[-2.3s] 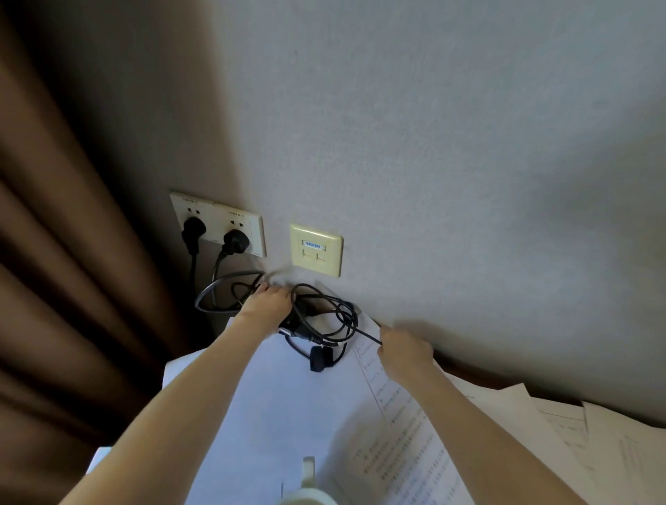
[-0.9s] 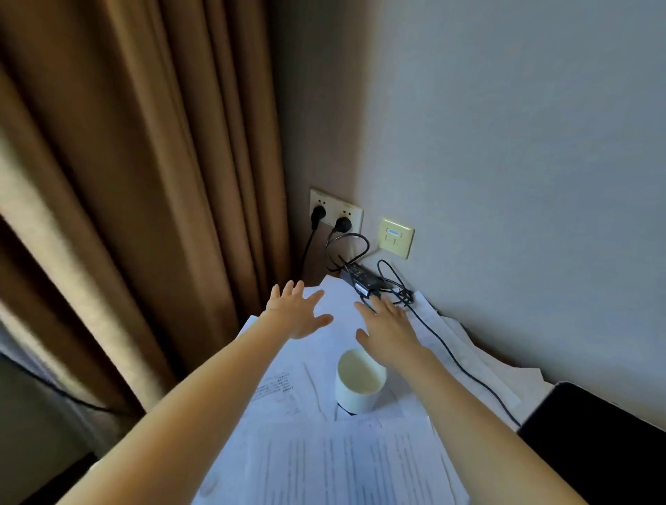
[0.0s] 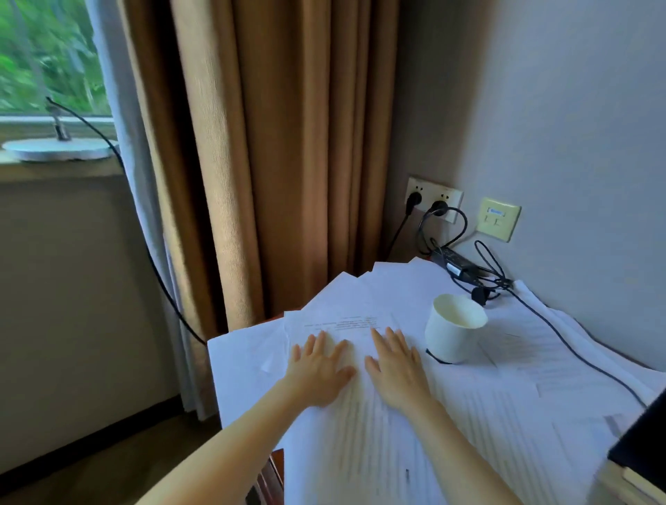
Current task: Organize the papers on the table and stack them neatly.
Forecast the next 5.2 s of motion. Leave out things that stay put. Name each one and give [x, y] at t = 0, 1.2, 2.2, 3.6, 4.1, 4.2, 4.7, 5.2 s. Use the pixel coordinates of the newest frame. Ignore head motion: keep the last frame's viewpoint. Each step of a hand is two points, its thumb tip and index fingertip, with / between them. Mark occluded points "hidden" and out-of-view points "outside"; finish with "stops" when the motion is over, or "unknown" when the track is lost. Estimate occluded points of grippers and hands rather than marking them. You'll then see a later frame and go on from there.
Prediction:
stack of printed papers: [359, 411] outside [347, 431] [350, 447] [362, 391] [360, 380] [399, 388] [397, 395]
left hand: [350, 364]/[343, 337] [344, 424]/[337, 366] [265, 380]/[266, 389] [293, 405]/[290, 376] [307, 376]/[300, 349] [299, 363]/[299, 338] [326, 355]/[307, 322] [318, 345]/[319, 330]
right hand: [370, 352]/[373, 324] outside/[342, 431] [422, 470]/[415, 416] [420, 449]/[417, 434] [439, 428]/[439, 406] [431, 428]/[433, 408] [499, 401]/[485, 380] [476, 402]/[481, 399]

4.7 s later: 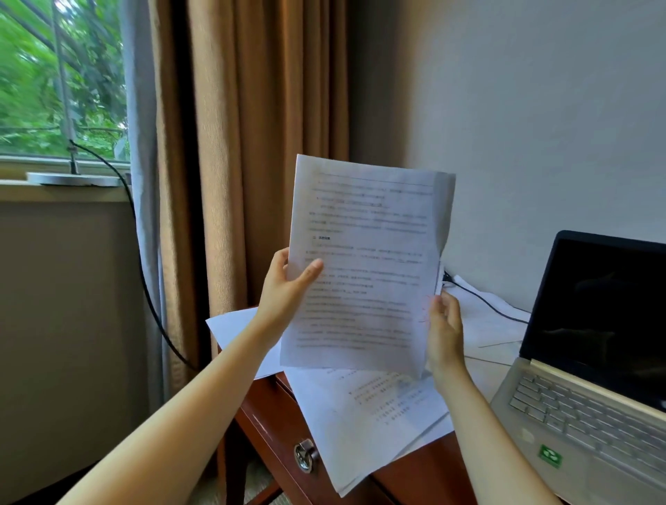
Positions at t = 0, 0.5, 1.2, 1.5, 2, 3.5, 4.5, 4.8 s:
stack of printed papers: [366, 266] [365, 269] [368, 269] [358, 275] [379, 361] [372, 337] [352, 347] [349, 326]
loose white sheets: [314, 304] [314, 304] [314, 304] [314, 304] [314, 304] [293, 313] [282, 310] [261, 324]
left hand: [319, 259]/[304, 248] [312, 261]/[311, 257] [320, 276]/[317, 268] [312, 278]/[310, 268] [286, 328]/[274, 326] [271, 317]/[258, 305] [273, 315]/[253, 301] [255, 337]/[247, 327]
right hand: [432, 295]/[424, 288] [418, 297]/[421, 294] [412, 301]/[412, 288] [414, 310]/[419, 328] [438, 339]/[435, 343] [436, 352]/[430, 354] [419, 348]/[411, 357] [406, 347]/[407, 352]

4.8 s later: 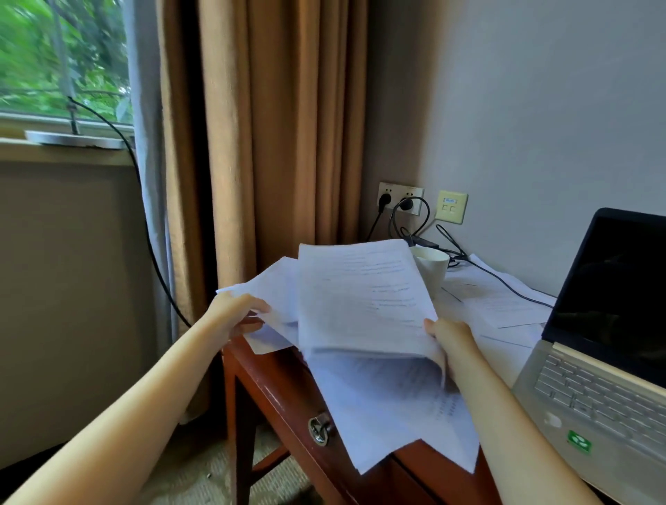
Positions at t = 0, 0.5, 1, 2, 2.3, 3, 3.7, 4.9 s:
stack of printed papers: [364, 302] [383, 238] [338, 342] [298, 321] [275, 304] [231, 258] [361, 310] [361, 358]
loose white sheets: [275, 297] [308, 315] [254, 322] hidden hidden hidden hidden hidden
white sheet with short text: [416, 401] [416, 401] [416, 401] [416, 401] [416, 401] [323, 369] [307, 382] hidden
left hand: [268, 310]/[259, 299] [266, 357]/[259, 345] [254, 324]/[242, 324] [252, 324]/[236, 324] [217, 314]/[208, 312] [202, 303]/[204, 296] [282, 330]/[265, 342] [268, 330]/[261, 317]
right hand: [424, 325]/[424, 330] [402, 299]/[406, 300] [407, 339]/[414, 338] [354, 335]/[350, 303] [338, 339]/[356, 308] [326, 358]/[338, 318] [411, 328]/[415, 322] [433, 350]/[448, 340]

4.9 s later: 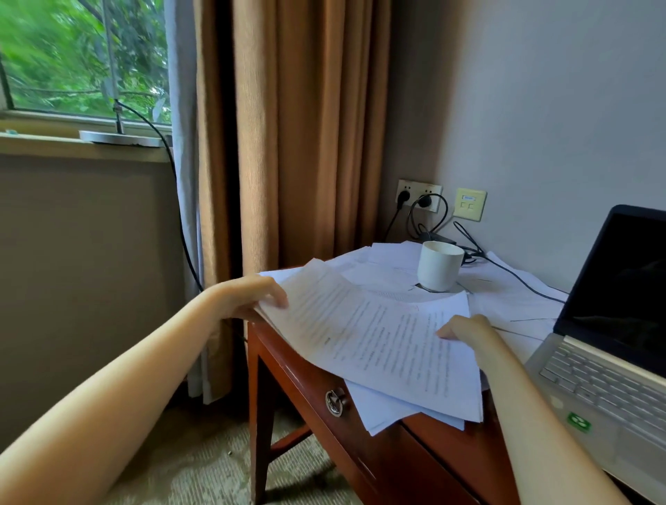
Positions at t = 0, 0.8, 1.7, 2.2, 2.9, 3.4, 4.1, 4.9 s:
stack of printed papers: [375, 342] [324, 281] [389, 268] [400, 258] [338, 278] [280, 288] [277, 297] [310, 315]
sheets printed with tables: hidden [415, 349] [415, 349] [415, 349] [415, 349] [415, 349] [374, 355] [373, 289]
left hand: [291, 311]/[284, 301] [234, 263]/[242, 261] [315, 220]/[303, 214] [304, 244]/[292, 238] [294, 279]/[294, 260] [226, 302]/[236, 291] [226, 312]/[231, 304] [260, 311]/[272, 301]
right hand: [444, 338]/[459, 330] [404, 310]/[422, 306] [466, 251]/[477, 244] [467, 270]/[469, 266] [401, 319]/[395, 301] [341, 356]/[348, 303] [327, 388]/[347, 316] [406, 287]/[398, 301]

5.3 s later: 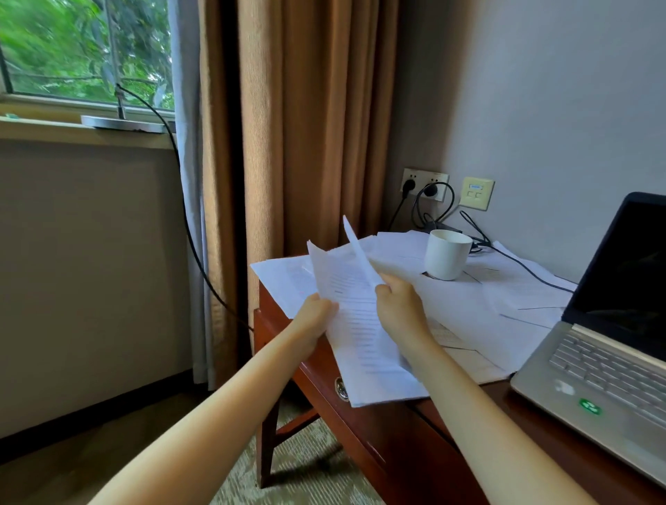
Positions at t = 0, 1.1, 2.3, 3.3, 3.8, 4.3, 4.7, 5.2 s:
stack of printed papers: [356, 328] [367, 351] [340, 337] [363, 323] [391, 243] [447, 200] [441, 215] [437, 220]
sheets printed with tables: [369, 273] [377, 298] [319, 276] [363, 302] hidden hidden hidden hidden
left hand: [330, 309]/[342, 298] [348, 304]/[345, 308] [309, 284]/[313, 289] [311, 306]/[304, 293] [352, 247]/[349, 218] [371, 200]/[350, 185] [378, 225]/[358, 194] [377, 237]/[368, 228]
right hand: [385, 287]/[366, 289] [353, 325]/[374, 285] [364, 303]/[337, 297] [450, 329]/[413, 328] [428, 273]/[417, 281] [488, 238]/[495, 238] [478, 239]/[492, 226] [456, 262]/[461, 256]

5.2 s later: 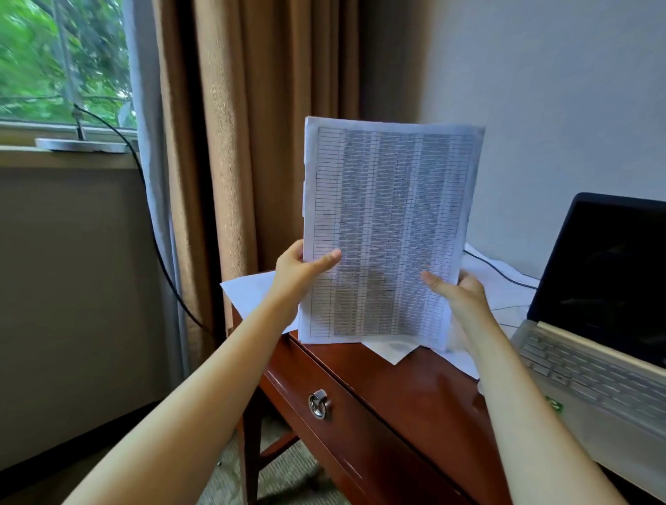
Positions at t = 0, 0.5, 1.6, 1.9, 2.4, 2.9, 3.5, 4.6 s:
stack of printed papers: [387, 234] [380, 296] [386, 330] [380, 325] [378, 336] [384, 355] stops
printed text sheets: [255, 294] [255, 294] [265, 265] [265, 222] [339, 218] [365, 287] [403, 248] [394, 250]
left hand: [341, 251]/[331, 242] [284, 268]/[290, 271] [261, 271]/[255, 269] [265, 216]/[280, 220] [364, 256]/[387, 249] [392, 323]/[410, 310] [290, 254]/[255, 243] [309, 240]/[303, 235]
right hand: [419, 270]/[424, 265] [428, 300]/[433, 302] [443, 325]/[448, 329] [437, 326]/[444, 327] [422, 318]/[421, 311] [393, 315]/[388, 310] [468, 266]/[476, 256] [475, 258]/[475, 258]

